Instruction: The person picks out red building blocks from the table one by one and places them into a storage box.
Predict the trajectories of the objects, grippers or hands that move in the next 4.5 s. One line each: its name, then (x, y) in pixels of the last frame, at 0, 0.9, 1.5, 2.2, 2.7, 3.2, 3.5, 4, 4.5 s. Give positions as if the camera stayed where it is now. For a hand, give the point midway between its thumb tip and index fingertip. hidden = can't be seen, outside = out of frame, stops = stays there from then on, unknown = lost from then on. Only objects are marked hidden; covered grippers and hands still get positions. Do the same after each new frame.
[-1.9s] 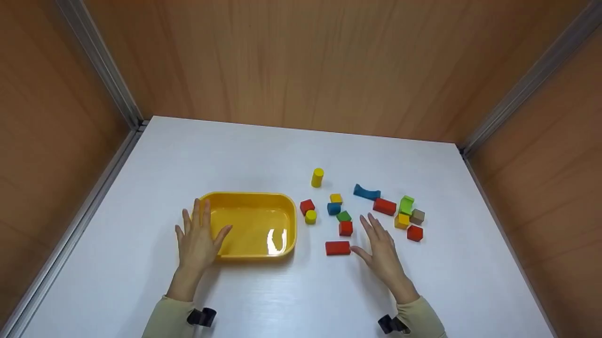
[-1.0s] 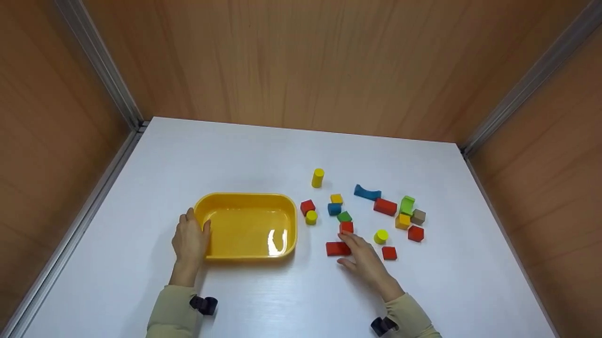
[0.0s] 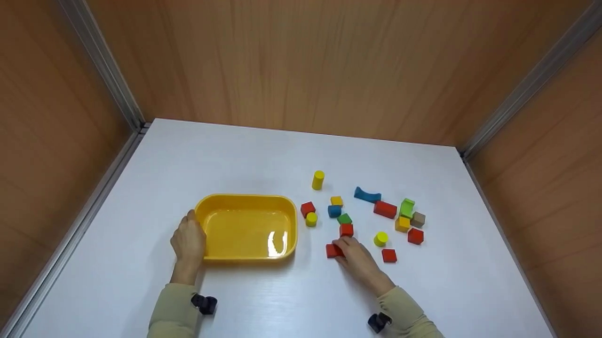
long red rectangular block: (337, 251) (319, 242) (290, 234) (272, 239) (271, 245) stops
right hand: (329, 252) (313, 244) (284, 236) (267, 240) (266, 247) (268, 246) (266, 246) (263, 239) (278, 230)

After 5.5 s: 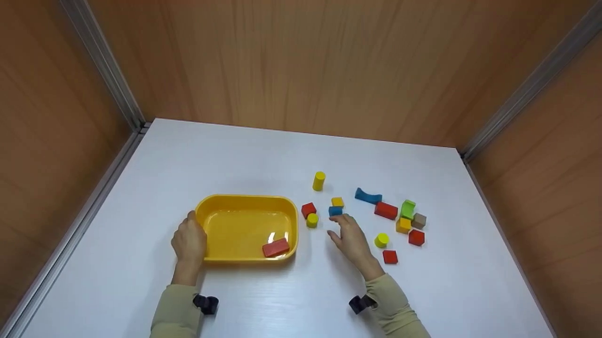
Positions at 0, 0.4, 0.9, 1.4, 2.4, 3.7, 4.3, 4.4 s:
red cube block: (347, 232) (347, 232) (345, 231) (346, 231) (323, 220) (273, 221) stops
right hand: (324, 226) (333, 227) (337, 229) (337, 230) (312, 221) (264, 221) stops

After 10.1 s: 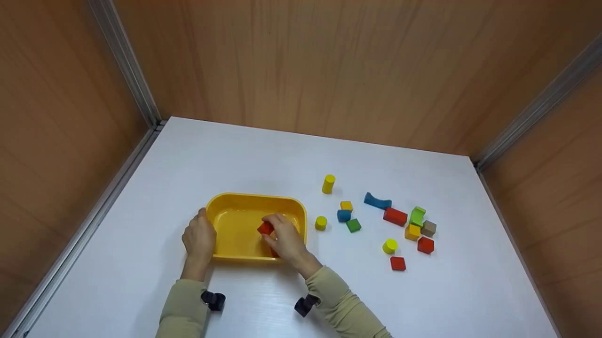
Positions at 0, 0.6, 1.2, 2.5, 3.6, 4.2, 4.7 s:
red cube block: (265, 228) (259, 239) stops
right hand: (258, 228) (251, 240) (252, 242) (280, 231) (366, 243) (394, 255) (393, 263)

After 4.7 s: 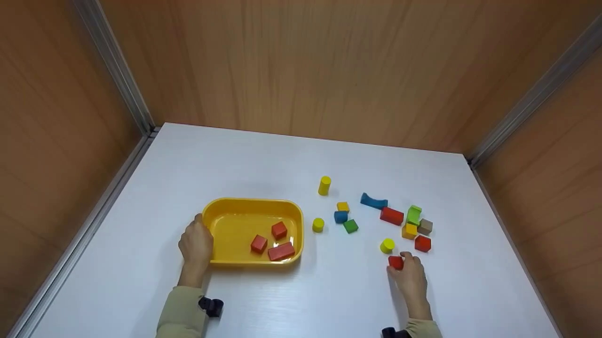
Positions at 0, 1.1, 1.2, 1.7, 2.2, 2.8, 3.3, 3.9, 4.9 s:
red cube block: (396, 263) (394, 257) (393, 255) (373, 241) (350, 228) (315, 219) (291, 215) (266, 214) (255, 224)
right hand: (391, 263) (389, 257) (388, 255) (368, 241) (345, 229) (310, 221) (285, 216) (261, 215) (253, 224)

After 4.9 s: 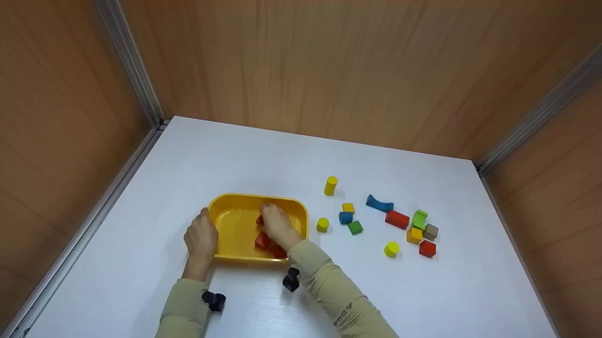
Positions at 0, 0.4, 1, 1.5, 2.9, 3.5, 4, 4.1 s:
right hand: (258, 221) (257, 220) (259, 222) (262, 222) (325, 215) (360, 218) (384, 218) (386, 219)

